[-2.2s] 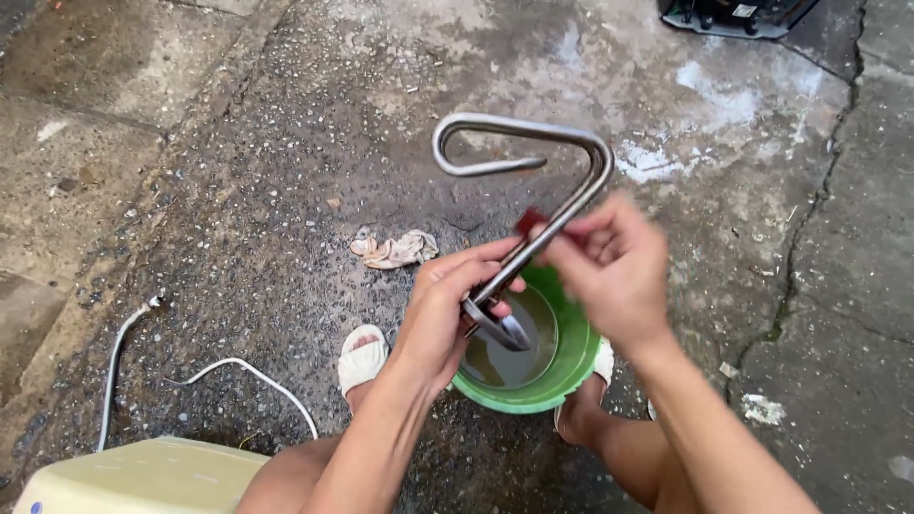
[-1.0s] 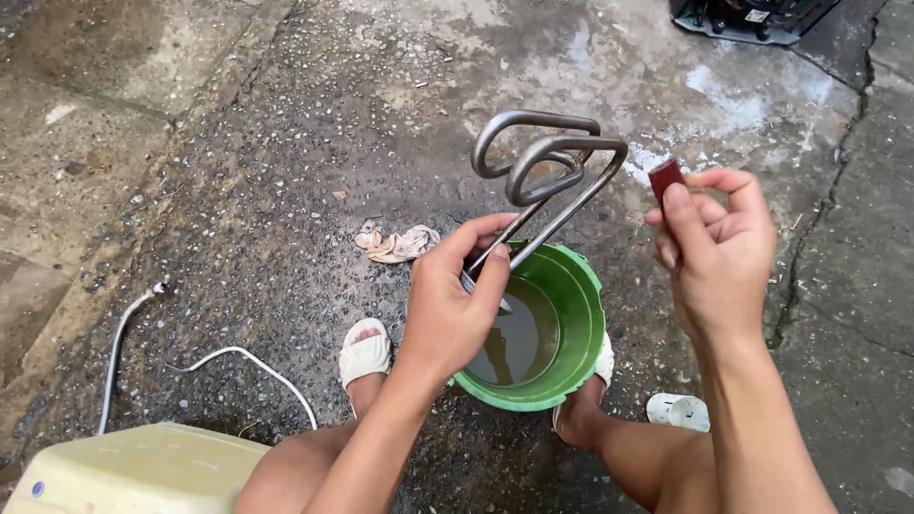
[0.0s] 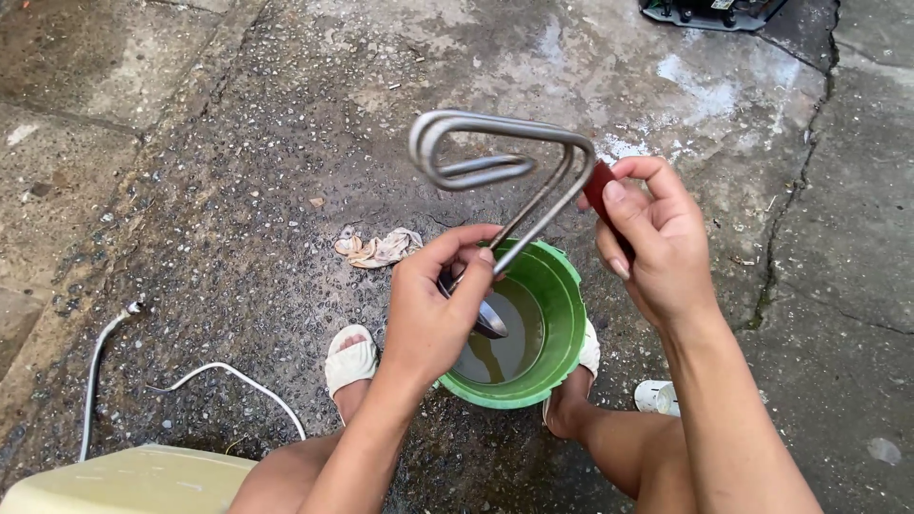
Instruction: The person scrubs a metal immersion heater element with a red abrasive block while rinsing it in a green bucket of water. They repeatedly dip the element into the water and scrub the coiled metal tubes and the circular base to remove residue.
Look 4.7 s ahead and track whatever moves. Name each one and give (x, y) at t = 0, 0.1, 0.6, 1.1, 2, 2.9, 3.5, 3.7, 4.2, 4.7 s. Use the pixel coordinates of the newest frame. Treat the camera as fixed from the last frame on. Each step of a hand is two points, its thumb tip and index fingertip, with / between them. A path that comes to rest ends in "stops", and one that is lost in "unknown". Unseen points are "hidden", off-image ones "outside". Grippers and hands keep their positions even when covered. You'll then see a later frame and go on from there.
metal immersion heater element: (550, 193) (547, 204) (540, 188) (536, 290) (545, 193) (526, 183) (540, 167) (538, 166) (530, 175) (521, 178)
red abrasive block: (604, 200) (584, 197) (581, 216) (571, 252) (540, 221) (508, 209) (533, 195) (536, 194) (494, 213) (510, 201)
left hand: (484, 262)/(502, 237) (493, 268)/(509, 242) (542, 263)/(519, 210) (500, 201)/(535, 244) (460, 202)/(506, 194) (461, 196)/(486, 203) (461, 193)/(496, 178) (457, 191)/(487, 182) (458, 198)/(482, 186) (446, 207)/(475, 192)
right hand: (613, 186)/(609, 169) (602, 196)/(599, 173) (593, 199)/(573, 183) (546, 265)/(528, 260) (523, 215)/(540, 221) (485, 215)/(523, 220) (500, 203)/(541, 215) (505, 199)/(546, 219) (487, 219)/(531, 232) (510, 208)/(538, 226)

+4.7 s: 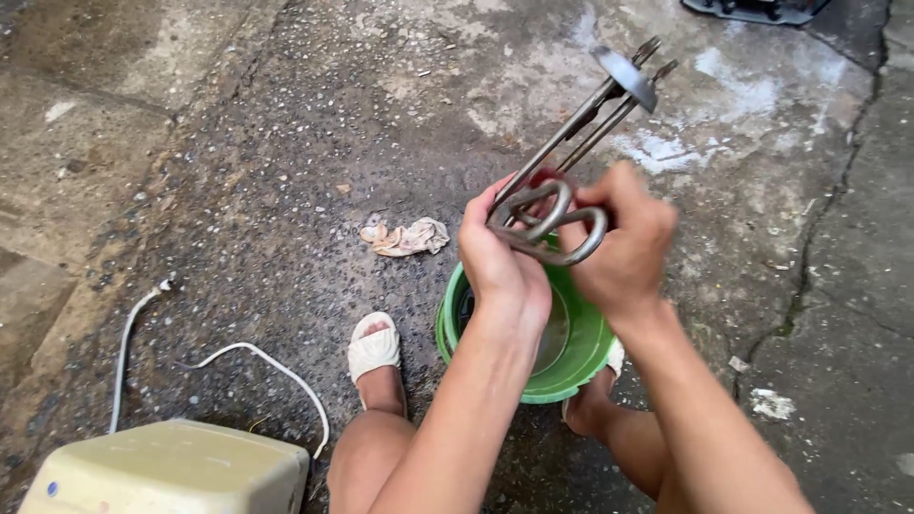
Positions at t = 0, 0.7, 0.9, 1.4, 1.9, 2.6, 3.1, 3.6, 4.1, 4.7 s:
metal immersion heater element: (564, 164) (562, 176) (560, 176) (567, 174) (555, 160) (572, 172) (558, 286) (554, 282) (557, 283) (557, 290)
red abrasive block: (554, 186) (552, 198) (572, 194) (606, 159) (587, 213) (650, 237) (618, 223) (607, 221) (587, 226) (574, 211)
left hand: (486, 190)/(515, 176) (482, 194)/(519, 179) (482, 193)/(520, 178) (480, 195)/(520, 186) (479, 197)/(513, 188) (475, 166)/(533, 170) (546, 194)/(565, 218) (551, 186)/(558, 219) (557, 184)/(577, 225) (533, 182)/(559, 205)
right hand: (553, 193)/(582, 212) (570, 180)/(601, 197) (584, 170)/(612, 189) (595, 163)/(624, 180) (559, 196)/(588, 186) (627, 228)/(642, 210) (592, 219)/(609, 181) (575, 231)/(574, 214) (557, 234)/(566, 219) (559, 222)/(568, 230)

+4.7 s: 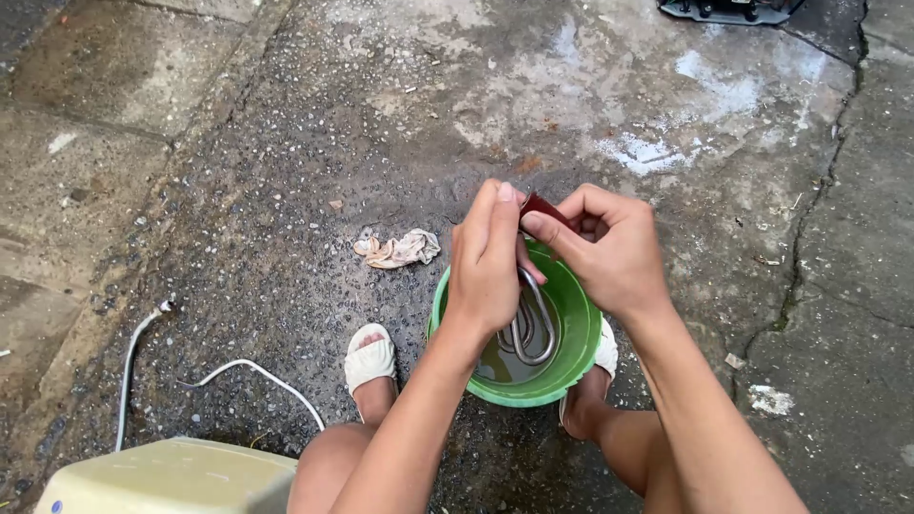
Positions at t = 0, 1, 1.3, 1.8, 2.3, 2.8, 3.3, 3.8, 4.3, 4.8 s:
metal immersion heater element: (528, 293) (528, 231) (561, 210) (565, 196) (570, 214) (574, 190) (545, 186) (582, 197) (576, 183) (579, 191)
red abrasive block: (546, 214) (573, 217) (606, 218) (663, 254) (622, 247) (579, 239) (560, 224) (542, 210) (537, 195) (544, 223)
left hand: (498, 188)/(528, 209) (513, 204)/(533, 205) (543, 244)/(522, 192) (483, 200)/(521, 217) (502, 200)/(539, 221) (455, 171)/(502, 155) (468, 182)/(513, 180) (473, 176)/(520, 169) (474, 186)/(517, 188) (481, 185)/(524, 183)
right hand: (531, 226)/(541, 233) (561, 222)/(551, 226) (597, 184)/(587, 176) (650, 170)/(626, 169) (571, 216)/(560, 192) (581, 213)/(566, 214) (536, 249)/(546, 261) (506, 207)/(534, 199) (518, 198)/(537, 214) (542, 186)/(553, 208)

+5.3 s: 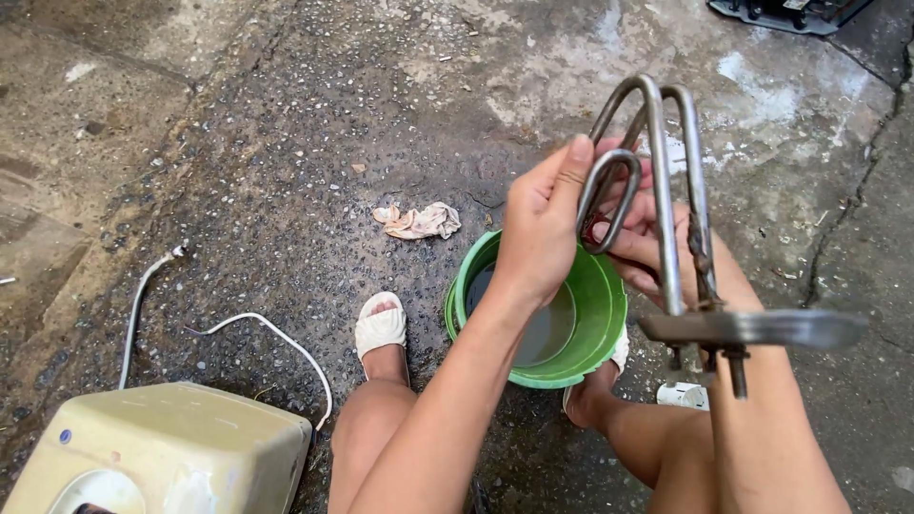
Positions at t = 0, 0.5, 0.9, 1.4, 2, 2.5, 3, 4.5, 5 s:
metal immersion heater element: (671, 221) (670, 212) (654, 194) (661, 169) (664, 197) (622, 164) (546, 176) (552, 79) (493, 69)
red abrasive block: (594, 231) (601, 216) (607, 204) (614, 188) hidden hidden hidden (655, 222) (633, 236)
left hand: (580, 140)/(618, 140) (578, 140)/(620, 142) (556, 140)/(597, 145) (541, 150)/(583, 153) (558, 144)/(589, 143) (530, 150)/(574, 158) (530, 184)/(537, 165) (519, 163)/(511, 142) (474, 148)/(464, 121)
right hand: (603, 230)/(621, 230) (605, 239)/(604, 227) (590, 211)/(611, 210) (576, 190)/(608, 190) (565, 215)/(587, 209) (576, 212)/(583, 211) (581, 173)/(605, 188) (692, 199)/(669, 173) (668, 198)/(599, 179)

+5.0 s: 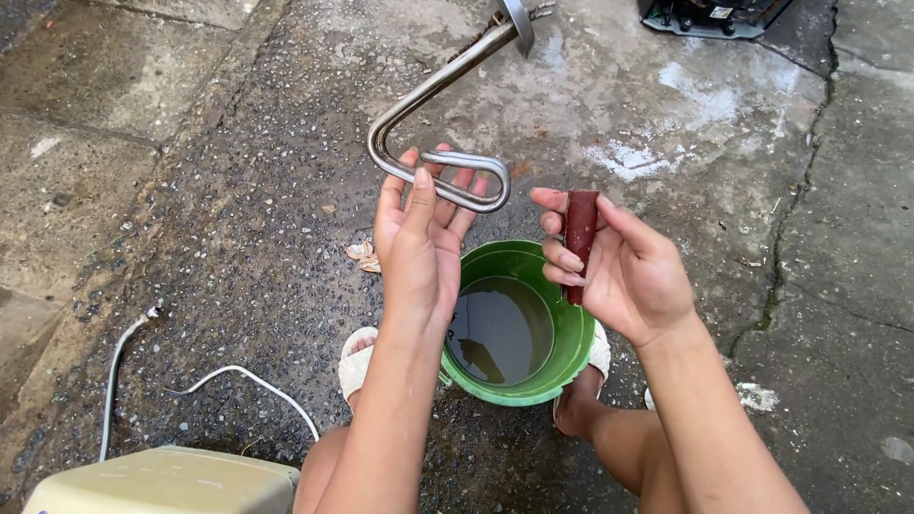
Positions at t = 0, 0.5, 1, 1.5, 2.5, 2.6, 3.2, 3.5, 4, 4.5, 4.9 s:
metal immersion heater element: (428, 107) (430, 140) (394, 134) (447, 151) (514, 328) (500, 327) (506, 329) (511, 323) (504, 262) (485, 164) (517, 183)
red abrasive block: (578, 243) (509, 347) hidden hidden (567, 297) (566, 295) (566, 292) (564, 290) (569, 278) (578, 191) (619, 185)
left hand: (419, 180)/(412, 156) (420, 192)/(394, 152) (410, 197)/(388, 179) (418, 214)/(406, 170) (497, 301)/(491, 309) (487, 319)/(486, 314) (490, 317)/(486, 315) (497, 318)/(487, 322) (491, 258)/(484, 256) (466, 184)/(456, 172) (469, 203)/(463, 173)
right hand: (604, 204)/(541, 194) (511, 344)/(515, 348) (520, 353)/(523, 355) (536, 353)/(541, 355) (557, 293)/(551, 289) (556, 292)/(551, 286) (557, 290)/(550, 286) (555, 290)/(548, 286) (574, 268)/(560, 266) (605, 143)/(559, 137) (633, 148)/(610, 104)

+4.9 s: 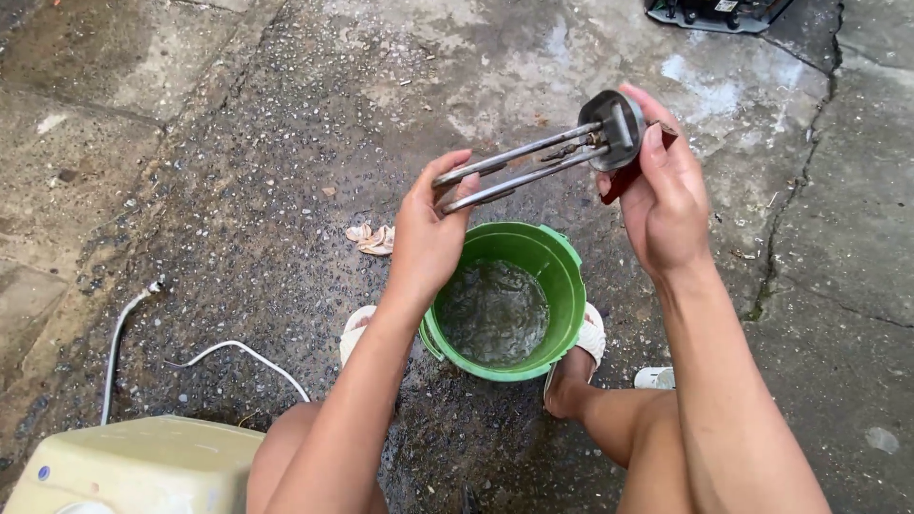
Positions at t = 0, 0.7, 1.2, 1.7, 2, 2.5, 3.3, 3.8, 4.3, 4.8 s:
metal immersion heater element: (528, 164) (475, 114) (497, 134) (538, 144) (542, 142) (543, 152) (526, 199) (568, 233) (575, 184) (584, 130)
red abrasive block: (633, 168) (596, 181) (662, 163) (674, 156) (679, 155) (707, 174) (699, 190) (717, 166) (685, 152) (589, 184)
left hand: (479, 183)/(473, 154) (470, 158)/(487, 154) (501, 204)/(501, 149) (528, 209)/(530, 153) (537, 202)/(538, 157) (536, 172)/(537, 191) (534, 194)/(532, 207) (427, 166)/(454, 173) (492, 202)/(484, 197) (549, 208)/(529, 169)
right hand: (649, 129)/(626, 85) (579, 153)/(566, 122) (619, 137)/(614, 114) (680, 111)/(631, 137) (682, 114)/(639, 136) (696, 133)/(663, 143) (639, 180)/(645, 170) (651, 156)/(636, 144) (706, 104)/(699, 82) (586, 164)/(572, 135)

